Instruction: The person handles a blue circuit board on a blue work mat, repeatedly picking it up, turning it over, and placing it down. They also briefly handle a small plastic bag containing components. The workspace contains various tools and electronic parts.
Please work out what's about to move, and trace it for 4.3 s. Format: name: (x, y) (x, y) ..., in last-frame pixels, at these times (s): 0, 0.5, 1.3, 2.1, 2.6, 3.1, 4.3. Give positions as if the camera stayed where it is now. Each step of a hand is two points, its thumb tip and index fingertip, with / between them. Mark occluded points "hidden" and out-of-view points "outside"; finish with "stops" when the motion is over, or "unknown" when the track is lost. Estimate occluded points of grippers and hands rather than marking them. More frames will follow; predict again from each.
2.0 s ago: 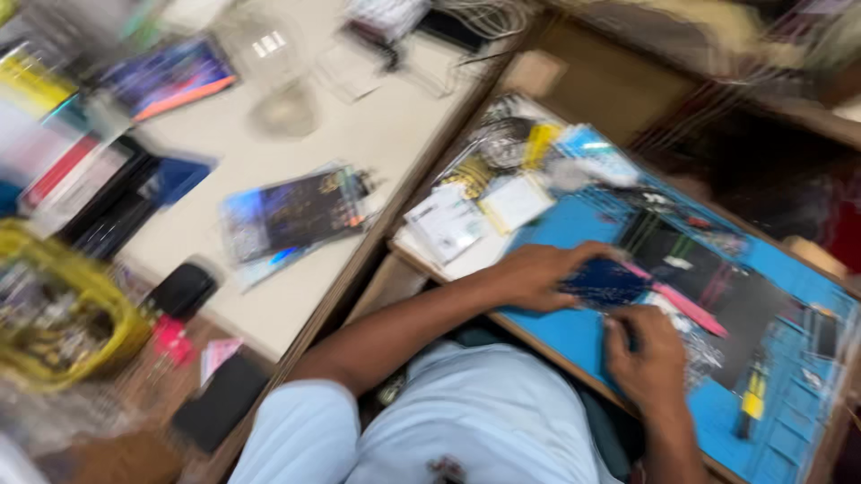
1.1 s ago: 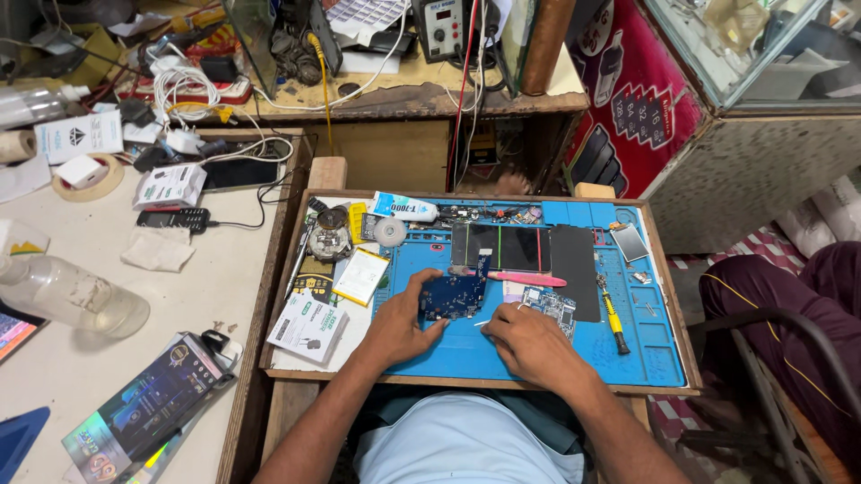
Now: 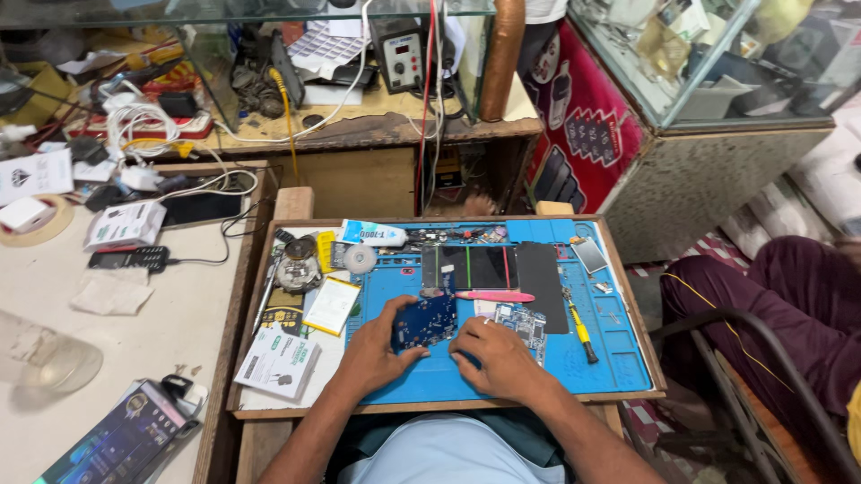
dark blue circuit board: (425, 321) (429, 319) (438, 320) (436, 320) (432, 320) (435, 322) (443, 330)
left hand: (429, 354)/(413, 296) (425, 348)/(415, 296) (430, 343)/(422, 300) (432, 348)/(419, 294) (427, 350)/(415, 298) (430, 348)/(418, 300) (441, 364)/(427, 308)
right hand: (457, 359)/(455, 353) (468, 352)/(457, 345) (473, 347)/(469, 342) (471, 356)/(467, 347) (467, 356)/(462, 349) (467, 355)/(462, 345) (479, 339)/(474, 332)

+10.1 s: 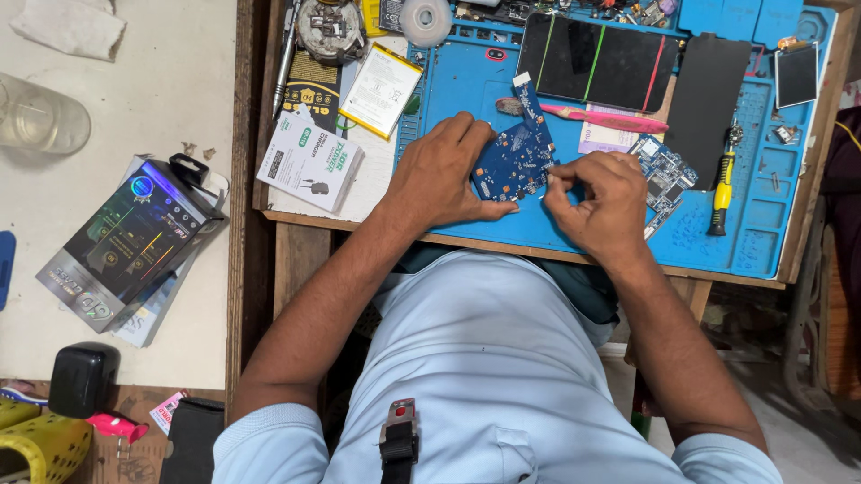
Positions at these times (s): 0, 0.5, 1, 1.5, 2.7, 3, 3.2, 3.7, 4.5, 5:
dark blue circuit board: (514, 161) (514, 167) (512, 160) (516, 163) (530, 161) (537, 161) (537, 160) (538, 155) (527, 144) (514, 139)
left hand: (510, 213)/(489, 141) (508, 214)/(485, 143) (506, 214)/(484, 142) (509, 207)/(486, 144) (509, 192)/(516, 117) (511, 190)/(523, 117) (508, 189)/(519, 114) (508, 188)/(517, 113) (489, 187)/(495, 140) (478, 175)/(480, 165)
right hand: (555, 178)/(557, 173) (562, 176)/(566, 170) (557, 177)/(558, 171) (577, 164)/(577, 156) (615, 149)/(618, 139) (612, 156)/(615, 148) (607, 157)/(610, 149) (601, 157)/(604, 149) (579, 146)/(582, 126) (563, 148)/(564, 131)

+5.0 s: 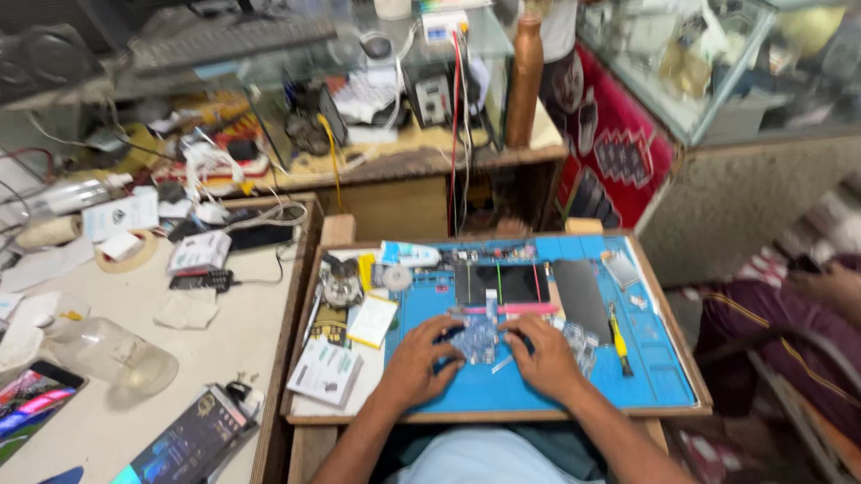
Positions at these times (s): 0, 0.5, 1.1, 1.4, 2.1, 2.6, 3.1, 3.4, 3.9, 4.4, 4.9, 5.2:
dark blue circuit board: (475, 339) (486, 336) (489, 336) (495, 338) (492, 334) (490, 336) (490, 338) (489, 339) (487, 342) (487, 343) (481, 339) (475, 353)
left hand: (459, 367)/(458, 359) (471, 366)/(466, 358) (471, 365)/(467, 356) (477, 370)/(477, 357) (482, 368)/(482, 354) (479, 366)/(478, 357) (483, 369)/(482, 358) (483, 370)/(481, 360) (478, 373)/(475, 364) (479, 373)/(476, 361) (471, 372)/(470, 358) (465, 395)/(460, 381)
right hand: (507, 338)/(504, 329) (516, 341)/(515, 332) (538, 316)/(527, 311) (524, 338)/(519, 333) (522, 347)/(515, 341) (521, 347)/(514, 341) (521, 348)/(514, 342) (520, 348)/(514, 343) (518, 353)/(510, 347) (520, 353)/(513, 347) (510, 353)/(505, 345) (501, 358)/(496, 352)

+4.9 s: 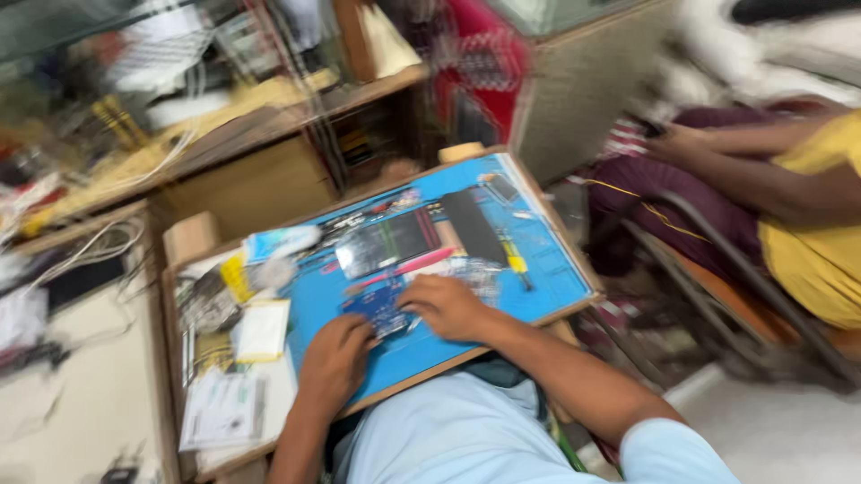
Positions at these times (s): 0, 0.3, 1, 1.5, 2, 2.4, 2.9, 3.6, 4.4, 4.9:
left hand: (376, 342)/(370, 329) (375, 366)/(367, 354) (378, 364)/(366, 356) (371, 358)/(363, 345) (373, 357)/(365, 345) (372, 355)/(365, 346) (372, 355)/(365, 345) (373, 358)/(364, 345) (377, 357)/(373, 337) (382, 339)/(324, 282)

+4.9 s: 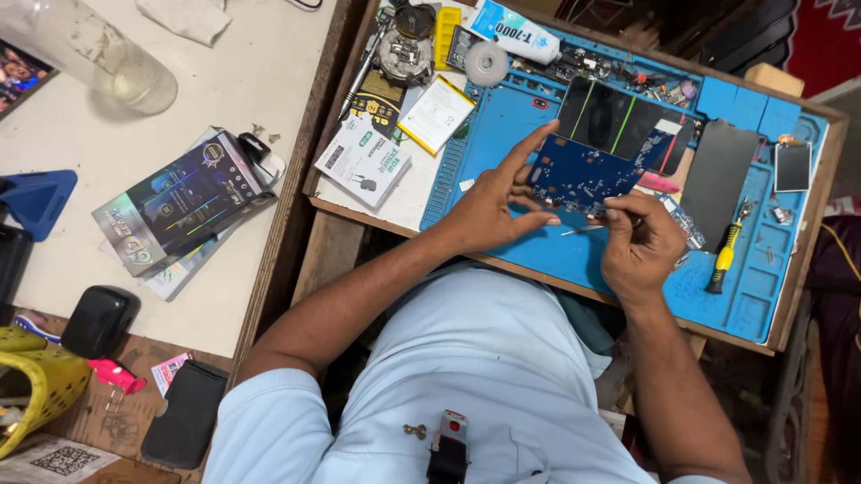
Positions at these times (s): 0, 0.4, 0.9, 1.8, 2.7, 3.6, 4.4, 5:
dark blue circuit board: (585, 176) (572, 187) (572, 192) (570, 190) (568, 196) stops
left hand: (558, 225)/(553, 122) (561, 228)/(562, 132) (557, 229)/(559, 156) (561, 233)/(558, 130) (557, 239)/(562, 144) (557, 241)/(562, 155) stops
right hand: (615, 206)/(613, 205) (602, 211)/(601, 209) (597, 212)/(597, 212) (599, 209)/(598, 204) (585, 215)/(594, 206) (581, 219)/(589, 212) (578, 221)/(585, 212) (570, 224)/(575, 216)

